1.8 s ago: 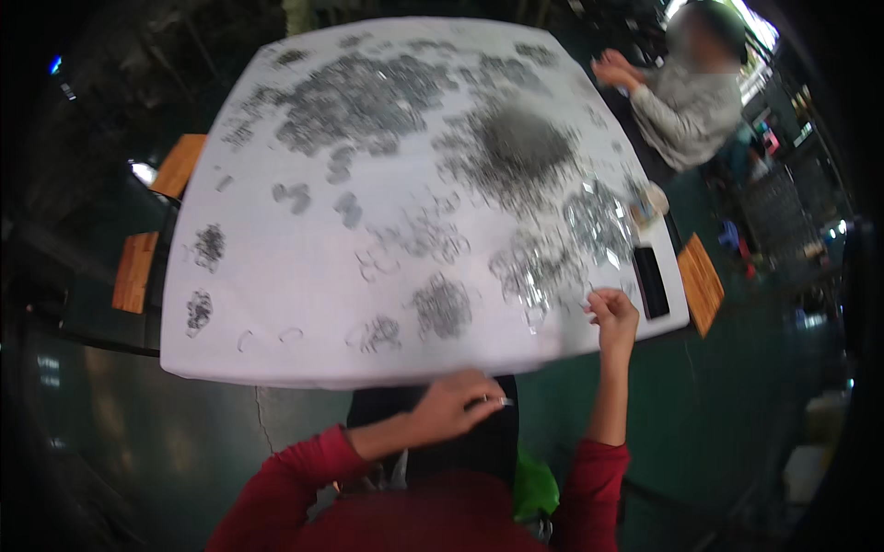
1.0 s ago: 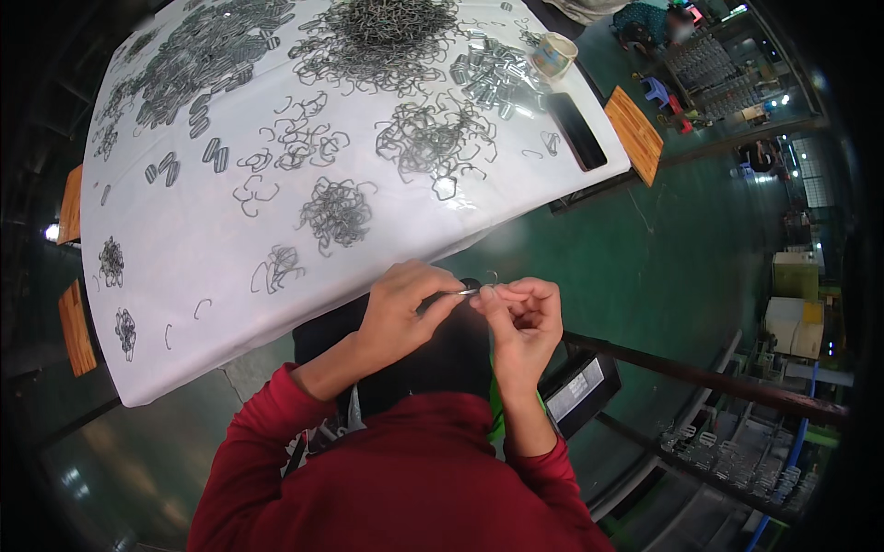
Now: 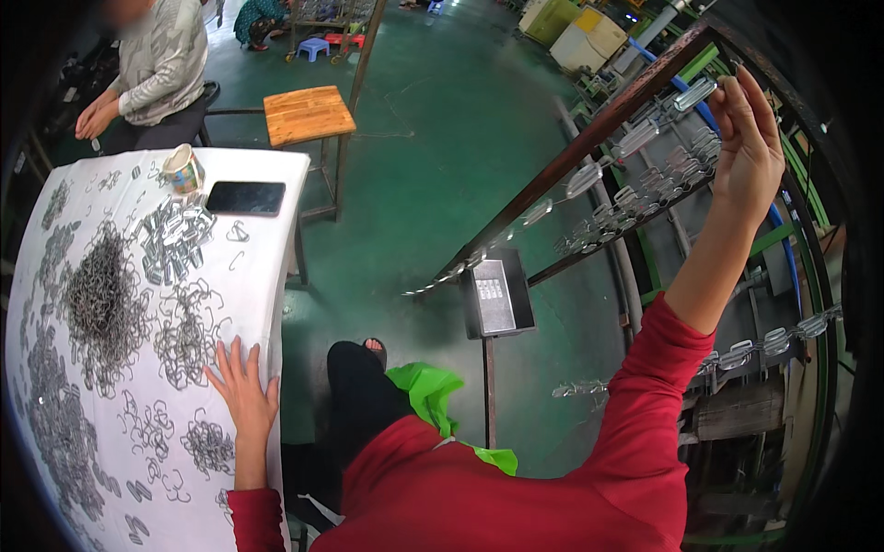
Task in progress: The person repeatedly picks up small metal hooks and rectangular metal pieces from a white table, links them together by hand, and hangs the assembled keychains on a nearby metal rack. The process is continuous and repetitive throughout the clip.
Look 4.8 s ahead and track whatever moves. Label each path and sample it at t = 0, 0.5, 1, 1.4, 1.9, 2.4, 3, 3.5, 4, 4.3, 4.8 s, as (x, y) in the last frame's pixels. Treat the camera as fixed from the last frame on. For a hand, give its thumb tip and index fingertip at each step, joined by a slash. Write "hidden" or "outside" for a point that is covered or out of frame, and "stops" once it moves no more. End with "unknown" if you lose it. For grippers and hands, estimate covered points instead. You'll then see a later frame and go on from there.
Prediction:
long chain of metal buckles: (552, 204) (646, 191) (664, 183) (667, 172) (650, 169) (645, 193) (645, 193) hidden hidden hidden hidden
short chain of metal buckles: hidden hidden hidden hidden hidden hidden (523, 256) (510, 250) (369, 264) (323, 344) (291, 438)
oval metal buckle: (144, 495) (144, 495) (144, 495) (144, 495) (144, 495) (144, 495) (144, 495) (144, 495) (146, 489) (143, 477) (250, 452)
left hand: (272, 383)/(253, 350) (268, 385)/(250, 352) (266, 386)/(248, 351) (264, 385)/(248, 352) (263, 385)/(249, 351) (263, 383)/(249, 350) (264, 383)/(250, 350) (249, 371)/(230, 354) (154, 484)/(151, 496) (152, 466)/(145, 469) (268, 437)/(257, 435)
right hand: (737, 90)/(736, 73) (745, 108)/(748, 105) (768, 98)/(770, 99) (773, 79)/(772, 76) (771, 74)/(778, 78) (585, 256)/(584, 258) (534, 253)/(537, 255) (533, 230)/(534, 229) (396, 235)/(400, 225) (350, 322)/(350, 315) (304, 432)/(301, 430)

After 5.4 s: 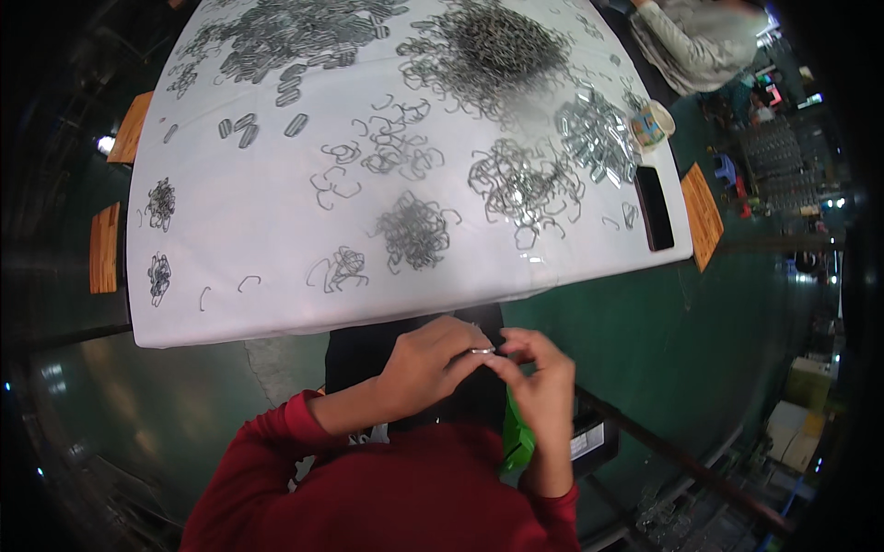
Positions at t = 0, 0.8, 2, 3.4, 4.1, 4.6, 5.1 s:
short chain of metal buckles: (483, 352) (473, 338) (479, 345) (485, 360) (475, 367) stops
oval metal buckle: (296, 126) (296, 126) (296, 126) (481, 357) (460, 358) (453, 357) (456, 365)
small wire hook: hidden (479, 192) (512, 358) hidden hidden hidden hidden
small wire hook: hidden hidden hidden hidden (429, 121) (458, 119) (445, 120)
left hand: (485, 356)/(483, 345) (470, 347)/(479, 332) (358, 193)/(355, 177) (476, 362)/(476, 352) (470, 370)/(474, 360) (466, 366)/(466, 357) (466, 374)/(467, 364)
right hand: (495, 349)/(508, 338) (478, 208)/(484, 205) (512, 363)/(529, 372) (476, 363)/(489, 360) (431, 117)/(436, 116) (462, 126)/(465, 129) (446, 127)/(455, 126)

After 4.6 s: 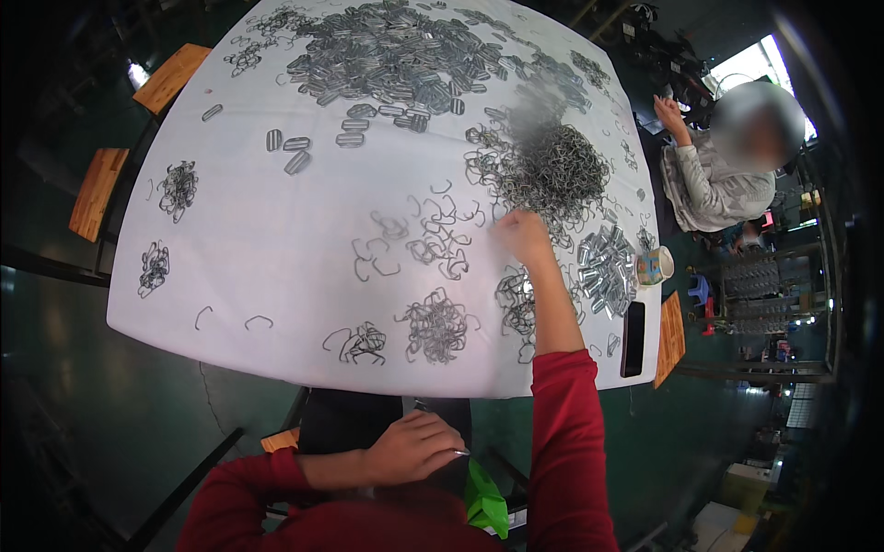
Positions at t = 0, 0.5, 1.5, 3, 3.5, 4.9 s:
short chain of metal buckles: (460, 453) (460, 457) (465, 457) (477, 448) (481, 450) (463, 455)
oval metal buckle: (460, 453) (460, 459) (468, 457) (495, 472) hidden hidden
oval metal buckle: (349, 139) (349, 139) (349, 139) (358, 158) (488, 461) (462, 458)
small wire hook: (496, 221) (482, 215) (494, 278) (494, 463) hidden hidden
left hand: (455, 454)/(458, 446) (453, 460)/(457, 452) (457, 458)/(462, 451) (359, 163)/(354, 157) (481, 462)/(484, 446) (454, 457)/(458, 449)
right hand: (497, 229)/(498, 231) (481, 223)/(488, 223) (495, 281)/(497, 277) (493, 469)/(508, 480) (479, 457)/(496, 468) (467, 264)/(474, 261)

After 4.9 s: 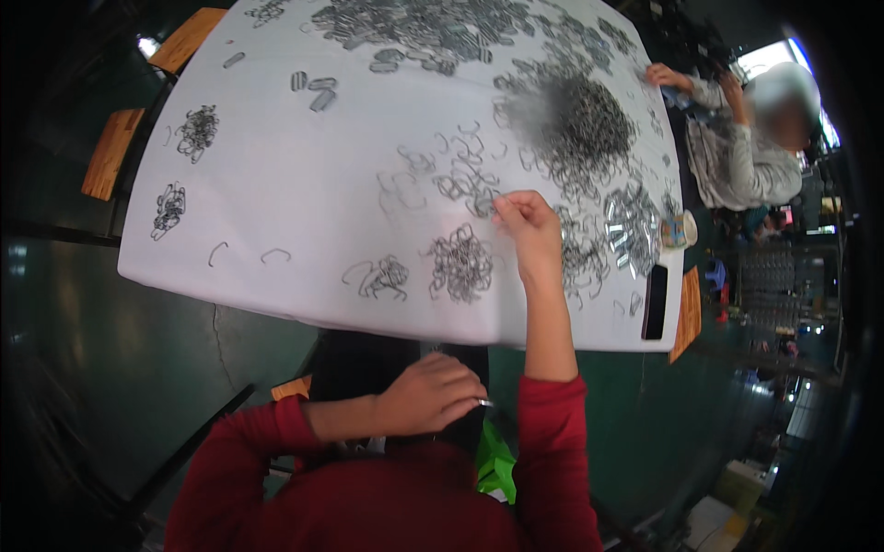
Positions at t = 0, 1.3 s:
short chain of metal buckles: (483, 403) (477, 381)
small wire hook: (495, 203) (504, 413)
left hand: (473, 404)/(478, 395) (327, 115)/(319, 110)
right hand: (495, 203)/(501, 200) (498, 420)/(521, 427)

